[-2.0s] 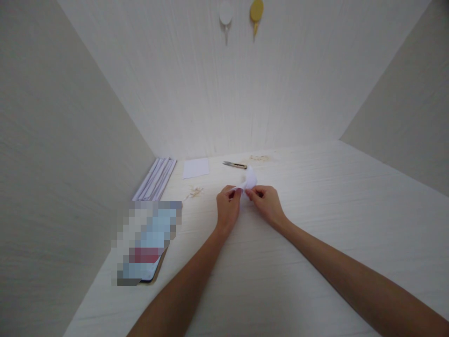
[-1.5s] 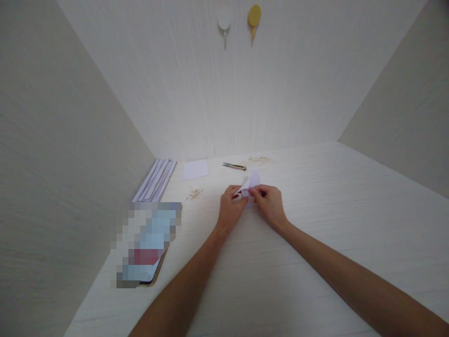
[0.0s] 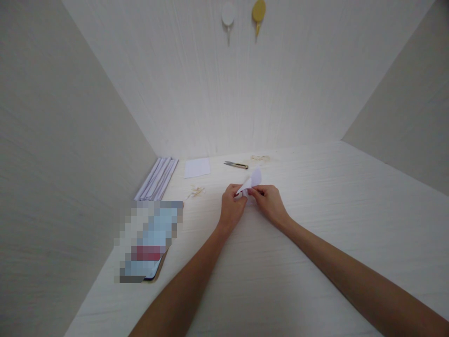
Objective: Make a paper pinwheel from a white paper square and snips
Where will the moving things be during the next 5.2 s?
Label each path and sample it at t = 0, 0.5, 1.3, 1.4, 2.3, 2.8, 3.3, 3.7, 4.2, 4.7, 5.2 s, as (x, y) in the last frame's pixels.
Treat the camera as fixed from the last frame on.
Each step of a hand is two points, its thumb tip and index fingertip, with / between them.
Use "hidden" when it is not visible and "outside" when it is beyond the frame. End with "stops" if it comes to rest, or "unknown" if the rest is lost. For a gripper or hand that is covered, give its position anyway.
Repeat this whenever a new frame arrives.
left hand: (244, 198)/(251, 190) (241, 196)/(248, 189) (244, 196)/(251, 188) (245, 196)/(251, 189) (245, 198)/(252, 191) (245, 195)/(250, 190) (245, 193)/(247, 188) (246, 191)/(251, 185) (248, 192)/(248, 179) stops

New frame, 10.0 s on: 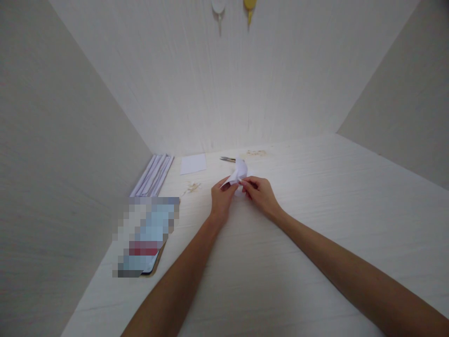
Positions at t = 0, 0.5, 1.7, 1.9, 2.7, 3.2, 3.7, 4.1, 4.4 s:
white paper pinwheel head: (239, 174) (240, 175) (238, 176) (240, 176) (241, 177) (245, 178) (247, 178) (243, 174) (235, 176)
left hand: (239, 184)/(238, 176) (241, 185)/(240, 177) (240, 187)/(239, 176) (241, 187)/(241, 177) (241, 186)/(241, 177) (243, 189)/(245, 178) (244, 193)/(249, 180) (243, 186)/(241, 177) (238, 182)/(235, 178)
right hand: (242, 181)/(241, 190) (242, 182)/(243, 189) (242, 183)/(241, 182) (242, 184)/(240, 181) (244, 184)/(242, 183) (245, 184)/(243, 190) (249, 185)/(249, 190) (243, 183)/(242, 187) (252, 178)/(251, 175)

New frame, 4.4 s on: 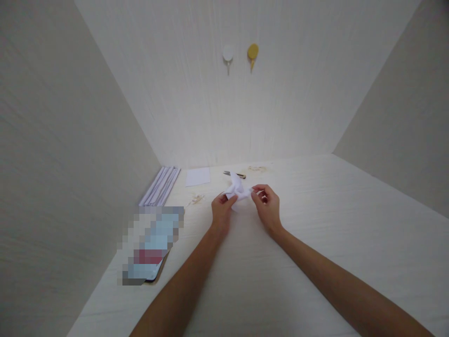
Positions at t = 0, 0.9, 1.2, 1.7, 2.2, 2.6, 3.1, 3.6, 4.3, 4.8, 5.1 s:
white paper pinwheel head: (237, 190) (248, 191) (247, 191) (239, 190) (248, 191) (249, 190) (250, 189) (255, 187) (254, 188) (254, 187) (261, 183)
rolled white paper stick: hidden hidden hidden hidden hidden hidden hidden hidden (170, 173) (168, 171) (225, 207)
left hand: (239, 196)/(237, 192) (244, 196)/(245, 198) (244, 196)/(245, 199) (235, 192)/(235, 191) (244, 197)/(244, 191) (244, 196)/(245, 192) (244, 195)/(244, 194) (226, 191)/(230, 195) (165, 184)/(163, 186) (169, 179)/(170, 183) (227, 206)/(225, 205)
right hand: (252, 193)/(252, 190) (248, 192)/(248, 190) (247, 192)/(247, 191) (251, 189)/(254, 184) (247, 192)/(247, 190) (248, 192)/(247, 190) (248, 191)/(249, 188) (252, 189)/(254, 187) (249, 190)/(253, 187) (250, 189)/(253, 187) (258, 185)/(259, 183)

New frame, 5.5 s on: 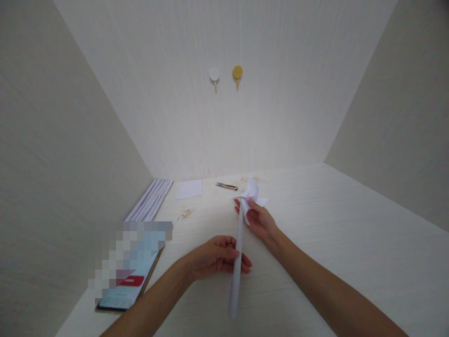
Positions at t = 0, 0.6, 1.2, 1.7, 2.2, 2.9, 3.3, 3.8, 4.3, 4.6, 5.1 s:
white paper pinwheel head: (250, 198) (240, 203) (236, 203) (243, 198) (236, 204) (236, 207) (233, 210) stops
rolled white paper stick: (238, 258) (223, 268) (216, 265) stops
left hand: (243, 255)/(241, 252) (240, 217)/(237, 216) (233, 214)/(233, 214) (231, 215)/(230, 210) (230, 215)/(232, 209) (232, 215)/(233, 214) (231, 216)/(232, 213) (232, 215)/(233, 217) stops
right hand: (245, 198)/(245, 196) (237, 206)/(235, 212) (236, 205)/(234, 208) (242, 200)/(241, 203) (236, 205)/(235, 209) (234, 205)/(234, 208) (232, 210)/(232, 212) stops

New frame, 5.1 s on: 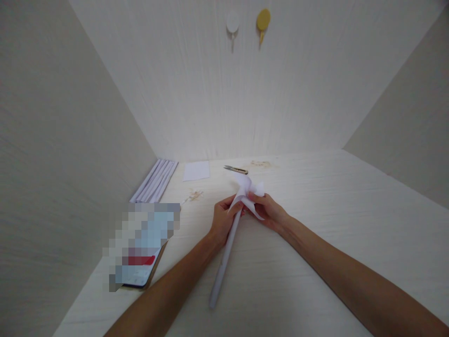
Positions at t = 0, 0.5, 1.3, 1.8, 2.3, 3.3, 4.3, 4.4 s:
white paper pinwheel head: (246, 194) (244, 191) (220, 181) (224, 179) (229, 175) (225, 173) (283, 151) (305, 148)
rolled white paper stick: (227, 250) (229, 250) (242, 231) (245, 229) (246, 229) (244, 221) (304, 180) (327, 175)
left hand: (246, 202)/(247, 204) (244, 200)/(243, 200) (226, 189)/(224, 189) (232, 192)/(230, 189) (240, 197)/(238, 190) (238, 196)/(236, 192) (237, 196)/(235, 188) (238, 196)/(236, 187)

